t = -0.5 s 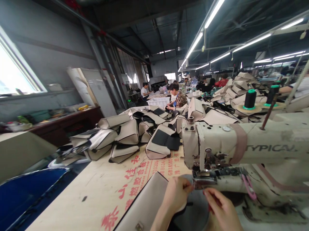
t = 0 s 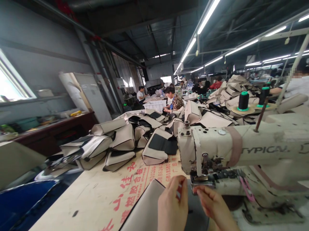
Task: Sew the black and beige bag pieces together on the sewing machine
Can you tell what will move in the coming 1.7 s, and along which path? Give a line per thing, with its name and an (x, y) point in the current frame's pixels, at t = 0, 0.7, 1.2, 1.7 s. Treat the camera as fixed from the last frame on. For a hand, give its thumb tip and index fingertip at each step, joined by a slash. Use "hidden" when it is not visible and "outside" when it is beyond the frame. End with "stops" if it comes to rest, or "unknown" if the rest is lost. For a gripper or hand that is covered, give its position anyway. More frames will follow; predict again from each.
thin black sewing thread: (191, 184) (195, 186) (198, 185) (195, 178)
left hand: (186, 184)/(188, 185) (188, 189)/(191, 193) (192, 184)/(196, 185) (196, 187)/(194, 175)
right hand: (198, 189)/(193, 192) (203, 188)/(200, 187) (204, 191)/(203, 187) (195, 191)/(192, 191)

